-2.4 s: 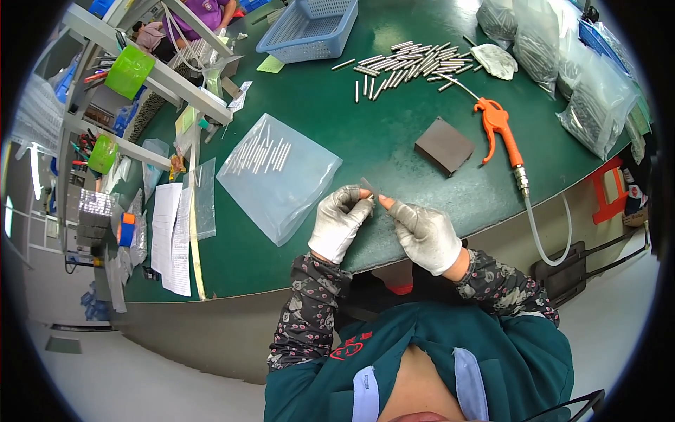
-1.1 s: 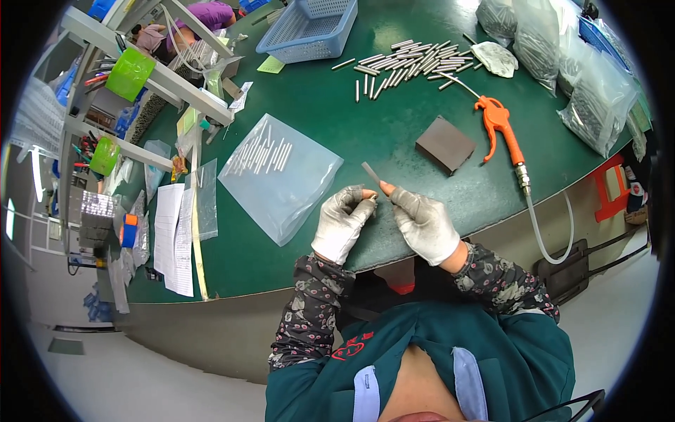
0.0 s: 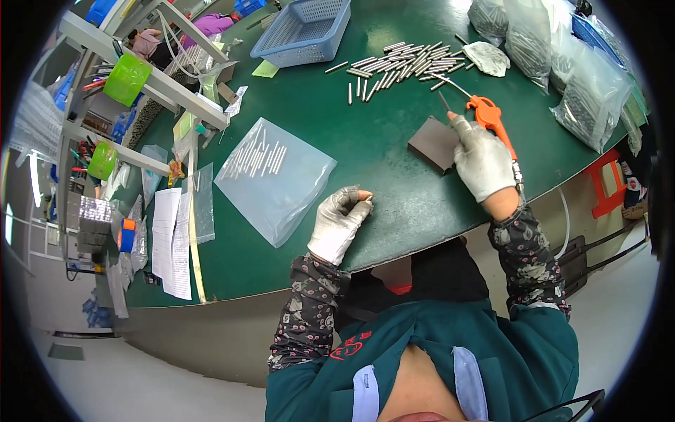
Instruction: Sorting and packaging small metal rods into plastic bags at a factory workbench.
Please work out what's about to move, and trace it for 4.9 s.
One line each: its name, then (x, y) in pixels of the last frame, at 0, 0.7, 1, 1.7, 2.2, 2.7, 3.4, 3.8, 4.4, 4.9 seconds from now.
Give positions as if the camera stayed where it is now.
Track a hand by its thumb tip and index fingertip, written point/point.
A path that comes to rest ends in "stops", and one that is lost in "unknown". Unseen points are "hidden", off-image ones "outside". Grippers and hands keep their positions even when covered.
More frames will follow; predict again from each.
thin metal file with red handle: (448, 107) (467, 116) stops
dark brown sanding block: (433, 143) (429, 144) (397, 196) (390, 188) (394, 180) (417, 159) (413, 160) (398, 170) (428, 159) (428, 159)
small metal rod: (369, 198) (368, 199) (370, 202) (370, 206) (369, 209) (366, 204) (365, 207) (363, 205) (370, 202) (342, 233)
left hand: (367, 204)/(368, 196) (366, 205)/(364, 194) (365, 207)/(365, 197) (367, 214)/(370, 205) (365, 215)/(366, 205) (364, 208)/(364, 200) (362, 206)/(361, 198) (355, 202)/(357, 196) (367, 206)/(354, 173) (350, 237)/(337, 221)
right hand: (465, 140)/(452, 117) (419, 166)/(421, 121) (409, 227)/(380, 179) (398, 218)/(377, 172) (396, 211)/(383, 166) (413, 182)/(409, 144) (408, 183)/(408, 144) (394, 192)/(390, 151) (363, 220)/(366, 196) (342, 227)/(339, 228)

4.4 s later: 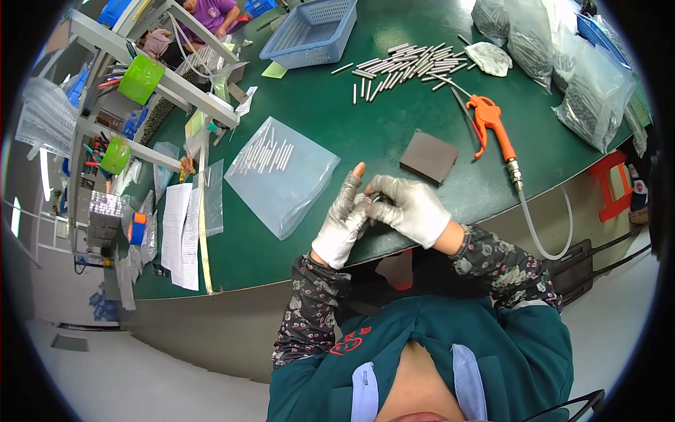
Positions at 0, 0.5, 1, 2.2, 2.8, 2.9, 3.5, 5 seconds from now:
clear plastic bag with a few rods: (282, 176) (282, 176) (282, 176) (257, 160) (259, 164) (260, 164) (253, 152) (221, 137)
small metal rod: (372, 197) (345, 226) (342, 210) (286, 177) (280, 178) (280, 177) hidden hidden
left hand: (369, 200)/(358, 169) (353, 230)/(340, 214) (347, 219)/(337, 204) (261, 185)/(256, 188) (262, 188)/(256, 189) (263, 189)/(257, 189) (218, 158)/(221, 158) (176, 159)/(172, 145)
right hand: (366, 214)/(369, 191) (345, 220)/(342, 221) (344, 217)/(337, 216) (287, 163)/(288, 162) (287, 169)/(286, 165) (288, 168)/(287, 164) (301, 158)/(297, 148) (286, 121)/(262, 91)

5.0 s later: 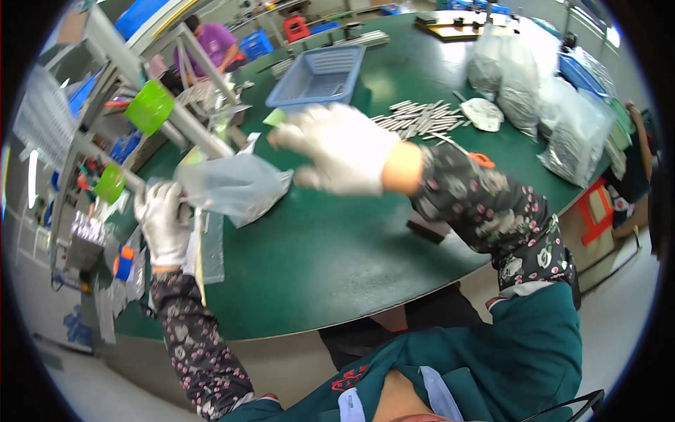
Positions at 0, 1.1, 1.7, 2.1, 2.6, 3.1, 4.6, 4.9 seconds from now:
dark brown sanding block: (428, 228) (521, 176) stops
clear plastic bag with a few rods: (236, 188) (296, 233) (251, 169) (238, 165) (302, 153) stops
orange air blow gun: (482, 161) (482, 161) (482, 161) (482, 161) (491, 178) (527, 144) (531, 150) (531, 150)
crumpled white rag: (482, 114) (482, 114) (482, 114) (482, 114) (482, 114) (482, 114) (477, 100) (475, 104)
left hand: (180, 202)/(178, 187) (311, 303)/(304, 268) (213, 125)/(209, 128) (191, 157)/(191, 163) (171, 185)/(156, 182) (341, 224)/(348, 204) (360, 139)/(359, 125) (358, 138)/(356, 122)
right hand: (308, 180)/(285, 146) (503, 221)/(509, 187) (526, 220)/(530, 195) (530, 225)/(537, 197) (508, 229)/(510, 206) (542, 184)/(541, 172) (466, 109)/(470, 108) (472, 108)/(476, 111)

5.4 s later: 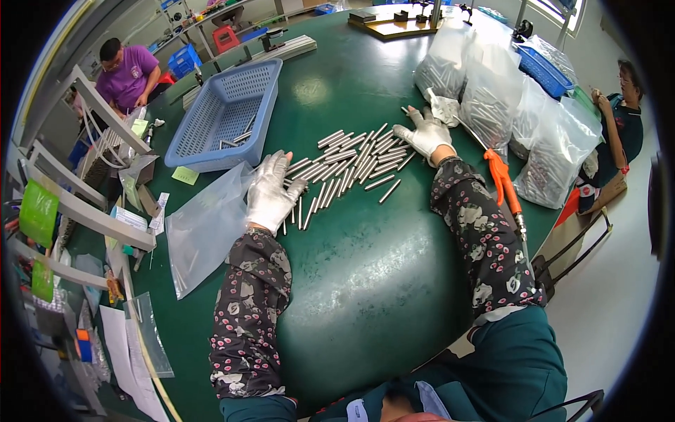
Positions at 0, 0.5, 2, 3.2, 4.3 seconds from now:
pile of small metal rods: (348, 164) (339, 184) (354, 284) (346, 276) (337, 277)
row of aligned metal rods: hidden hidden (400, 281) (424, 295) (448, 286)
left hand: (299, 183)/(285, 155) (340, 198)/(328, 158) (393, 296)/(379, 280) (404, 289)/(390, 272) (407, 298)/(416, 285)
right hand: (390, 127)/(405, 109) (343, 189)/(342, 149) (427, 292)/(426, 279) (417, 313)/(433, 280) (444, 303)/(442, 268)

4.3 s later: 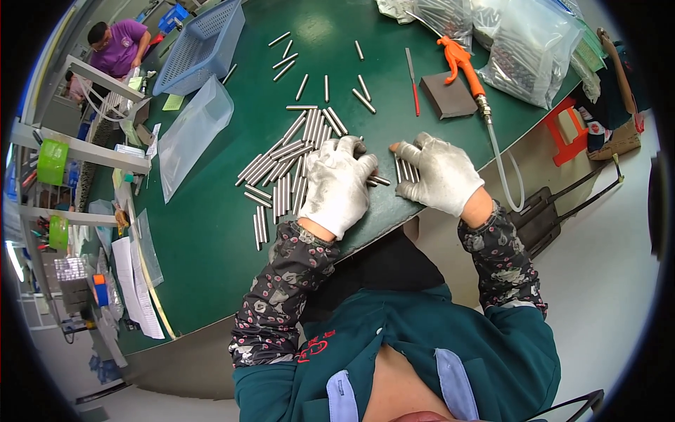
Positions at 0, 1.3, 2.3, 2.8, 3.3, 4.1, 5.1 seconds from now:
row of aligned metal rods: (407, 170) (396, 178) (334, 231) (343, 225) stops
left hand: (361, 179)/(370, 166) (400, 202)/(377, 153) (334, 257)/(309, 225) (345, 257)/(322, 212) (343, 259)/(323, 222) (341, 251)/(321, 220) (338, 252)/(320, 219)
right hand: (403, 188)/(400, 150) (410, 187)/(405, 153) (337, 184)/(330, 174) (359, 234)/(351, 194) (349, 143)/(342, 113) (387, 243)/(349, 183) (404, 194)/(393, 162)

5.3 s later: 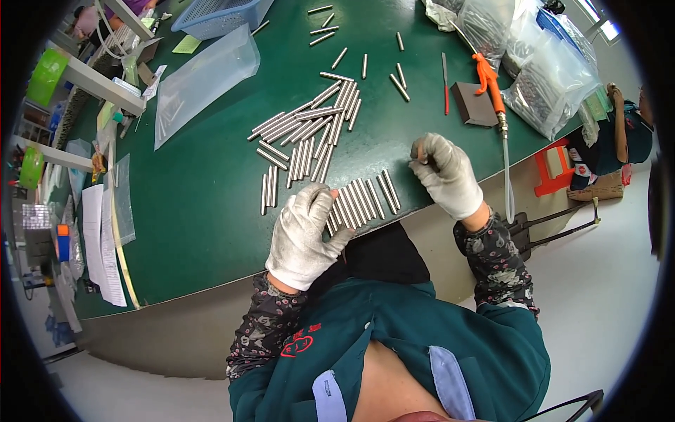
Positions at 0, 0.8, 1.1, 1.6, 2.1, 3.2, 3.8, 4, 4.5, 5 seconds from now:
row of aligned metal rods: (355, 205) (362, 206) (364, 203) (371, 209) (373, 207) (368, 199) stops
pair of small metal rods: (401, 82) (401, 84) (404, 109) hidden hidden (409, 109) (378, 157) (419, 150) (411, 182) (408, 184)
three small metal rods: (269, 189) (269, 189) (269, 189) (269, 189) (269, 189) (269, 189) (269, 189) (269, 189) (273, 184) (302, 215)
left hand: (345, 231)/(335, 192) (343, 233)/(333, 199) (346, 233)/(336, 196) (345, 237)/(337, 202) (347, 240)/(339, 199) (344, 228)/(337, 193) (377, 193)/(370, 190) (312, 223)/(306, 223) (276, 198)/(251, 189) (305, 224)/(283, 230)
right hand: (421, 171)/(416, 156) (399, 99)/(403, 80) (405, 111)/(415, 112) (397, 52)/(401, 43) (390, 64)/(388, 59) (397, 94)/(408, 95) (378, 145)/(376, 142) (412, 143)/(413, 145) (416, 168)/(416, 160) (404, 165)/(403, 154)

